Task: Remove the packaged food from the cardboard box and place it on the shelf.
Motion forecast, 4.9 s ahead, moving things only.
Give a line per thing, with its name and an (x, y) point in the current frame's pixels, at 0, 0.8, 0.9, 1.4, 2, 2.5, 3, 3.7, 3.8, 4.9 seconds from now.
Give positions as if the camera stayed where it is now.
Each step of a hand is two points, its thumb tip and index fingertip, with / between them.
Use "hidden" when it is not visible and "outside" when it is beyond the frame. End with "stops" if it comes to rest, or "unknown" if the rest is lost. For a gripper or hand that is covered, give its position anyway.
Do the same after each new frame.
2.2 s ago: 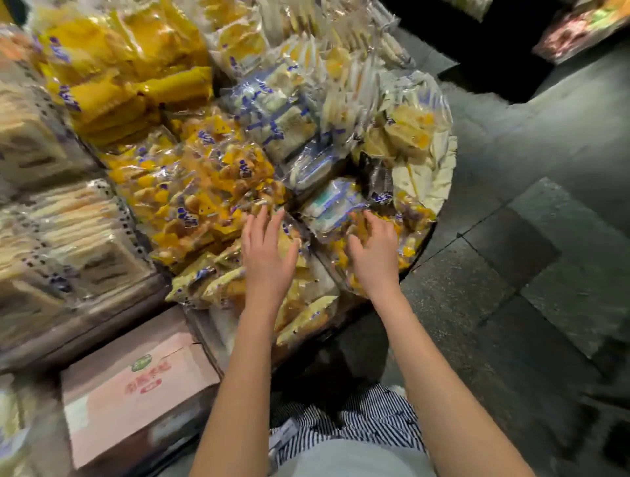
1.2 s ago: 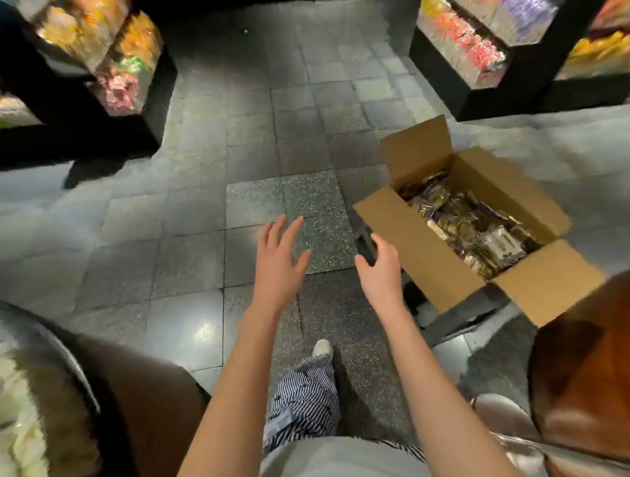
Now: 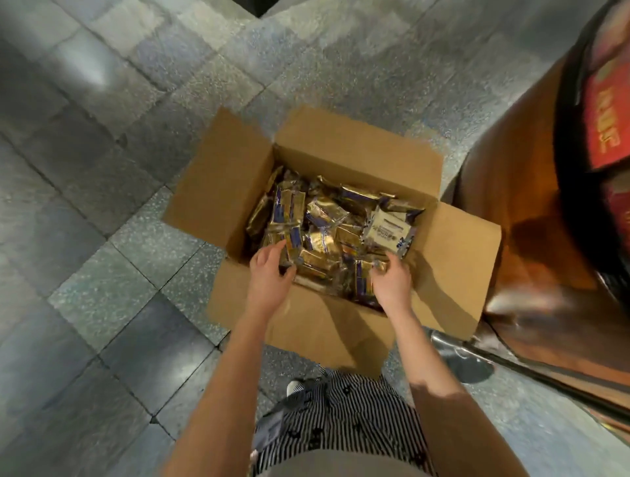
white toast packet with blue print: (313, 283) (323, 277) (323, 280) (326, 284) (326, 275) (299, 283) outside outside outside hidden
white toast packet with blue print: (387, 232) (386, 225) (385, 227) (382, 238) (372, 245) (349, 247) (248, 350) outside outside hidden
left hand: (292, 264)/(282, 238) (320, 275)/(315, 266) (323, 278)/(318, 271) (326, 288)/(321, 281) (319, 284)/(319, 277) (294, 291)/(293, 282) (166, 472)/(160, 464) outside outside unknown
right hand: (372, 266)/(386, 250) (379, 244)/(386, 218) (384, 245)/(390, 219) (382, 251)/(395, 221) (369, 252)/(383, 234) (348, 258)/(360, 236) (249, 372)/(252, 327) outside outside unknown

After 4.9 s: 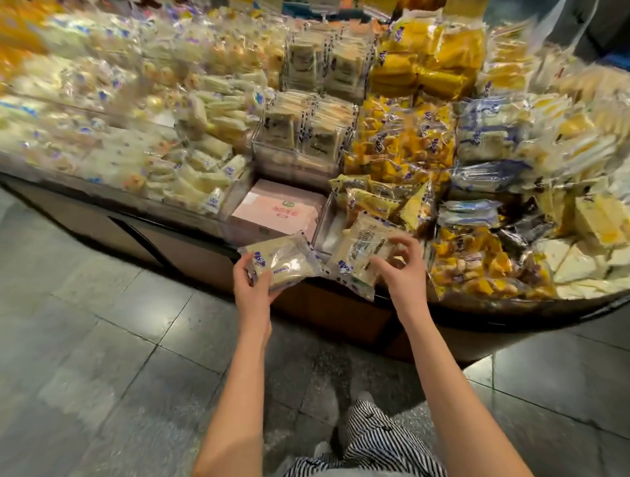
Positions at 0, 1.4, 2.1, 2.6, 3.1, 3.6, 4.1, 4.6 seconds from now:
white toast packet with blue print: (282, 262) (271, 103) (271, 104) (272, 110) (270, 113) (270, 113) hidden hidden
white toast packet with blue print: (362, 254) (322, 120) (322, 135) (323, 138) (320, 139) (320, 139) hidden hidden
left hand: (265, 271)/(253, 252) (275, 133)/(270, 113) (293, 144)/(288, 110) (286, 148)/(282, 114) (291, 147)/(286, 115) (311, 134)/(310, 113) (450, 241)/(464, 216) outside
right hand: (372, 255)/(387, 241) (320, 127)/(341, 118) (315, 151)/(332, 115) (309, 146)/(338, 123) (308, 142)/(337, 120) (347, 151)/(372, 139) (477, 284)/(526, 292) outside

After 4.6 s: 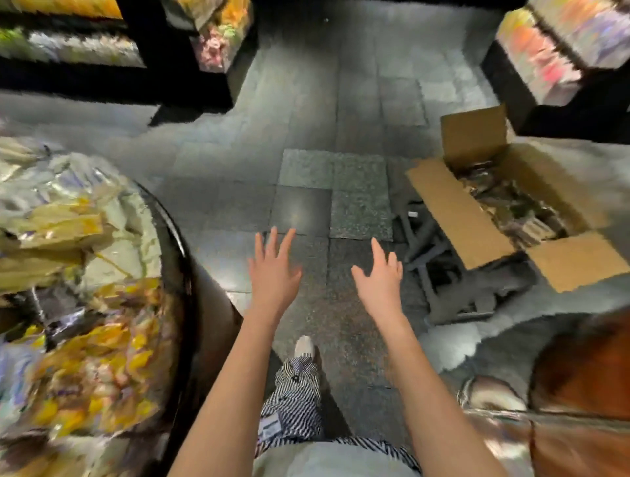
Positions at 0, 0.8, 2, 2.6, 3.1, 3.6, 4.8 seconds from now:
white toast packet with blue print: (537, 231) (537, 231) (537, 231) (538, 229) (535, 231) (522, 224) (509, 131)
gold-backed tan cake packet: hidden hidden hidden hidden hidden (504, 181) (473, 112)
left hand: (299, 264)/(287, 228) (426, 160)/(431, 138) (506, 177)/(511, 173) (504, 197)/(516, 192) (510, 204)/(514, 203) (502, 187)/(500, 188) (466, 112)/(464, 97)
right hand: (357, 264)/(377, 239) (471, 193)/(501, 190) (542, 208)/(556, 219) (538, 228)/(553, 242) (534, 231)/(546, 241) (530, 227)/(540, 229) (517, 129)/(520, 115)

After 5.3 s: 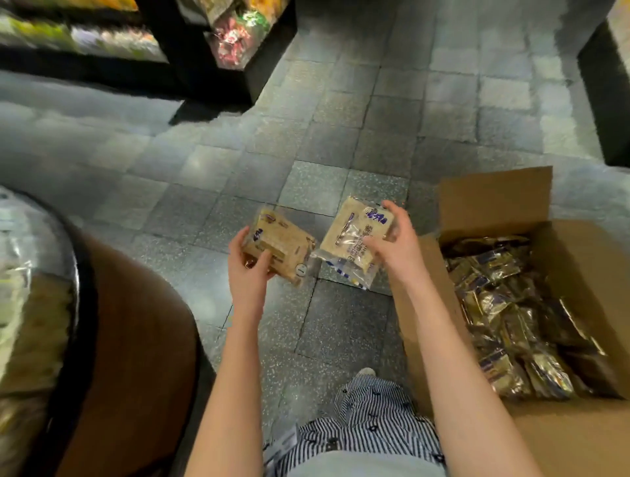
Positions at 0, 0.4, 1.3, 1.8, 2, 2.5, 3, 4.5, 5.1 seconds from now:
white toast packet with blue print: (355, 239) (184, 365) outside outside outside outside outside outside outside
gold-backed tan cake packet: (282, 245) (79, 424) outside hidden hidden hidden outside outside outside
left hand: (268, 254)/(254, 227) (62, 423)/(43, 410) outside unknown
right hand: (365, 241)/(379, 204) (197, 361)/(188, 323) outside outside outside outside outside outside outside

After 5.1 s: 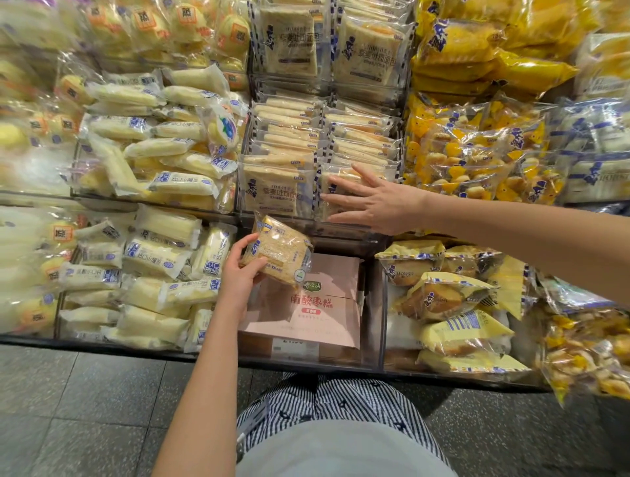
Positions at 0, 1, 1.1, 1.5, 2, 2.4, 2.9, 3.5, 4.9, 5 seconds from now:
gold-backed tan cake packet: (280, 250) (285, 247) (285, 249) (289, 255) (275, 265) (273, 267) (273, 267) (273, 267) hidden hidden
left hand: (267, 258)/(260, 233) (269, 258)/(260, 234) (269, 259)/(259, 236) (274, 263)/(265, 241) (270, 271)/(258, 249) (278, 284)/(276, 255) (296, 286)/(292, 265) (290, 278)/(291, 255) outside outside
right hand: (364, 215)/(328, 211) (356, 214)/(318, 208) (353, 213)/(320, 208) (353, 221)/(321, 216) (330, 229)/(320, 213) (341, 276)/(345, 259) (323, 295)/(343, 274) (343, 283)/(357, 255) outside outside

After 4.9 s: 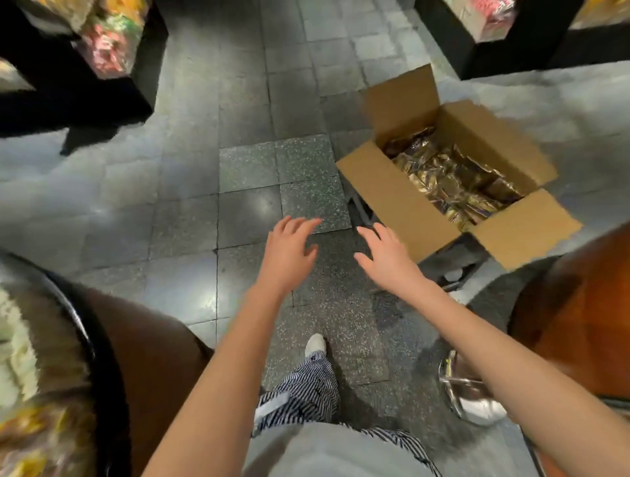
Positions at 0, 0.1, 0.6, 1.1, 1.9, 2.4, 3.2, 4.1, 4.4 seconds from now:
gold-backed tan cake packet: hidden hidden hidden (435, 158) (425, 188) (428, 174) (365, 131) (132, 381) outside
gold-backed tan cake packet: hidden hidden (455, 214) (455, 214) (451, 218) (462, 197) (424, 111) (181, 336) (112, 473)
left hand: (313, 245)/(316, 216) (330, 214)/(334, 190) (410, 162)/(412, 149) (437, 171)/(439, 166) (428, 191)/(428, 187) (426, 173)/(427, 170) (364, 132)/(356, 119) (149, 370)/(118, 385) outside
right hand: (357, 251)/(360, 225) (376, 226)/(384, 205) (446, 183)/(458, 177) (462, 196)/(473, 194) (448, 217)/(465, 213) (466, 191)/(490, 188) (432, 103)/(444, 83) (202, 366)/(174, 364) (109, 463)/(53, 450)

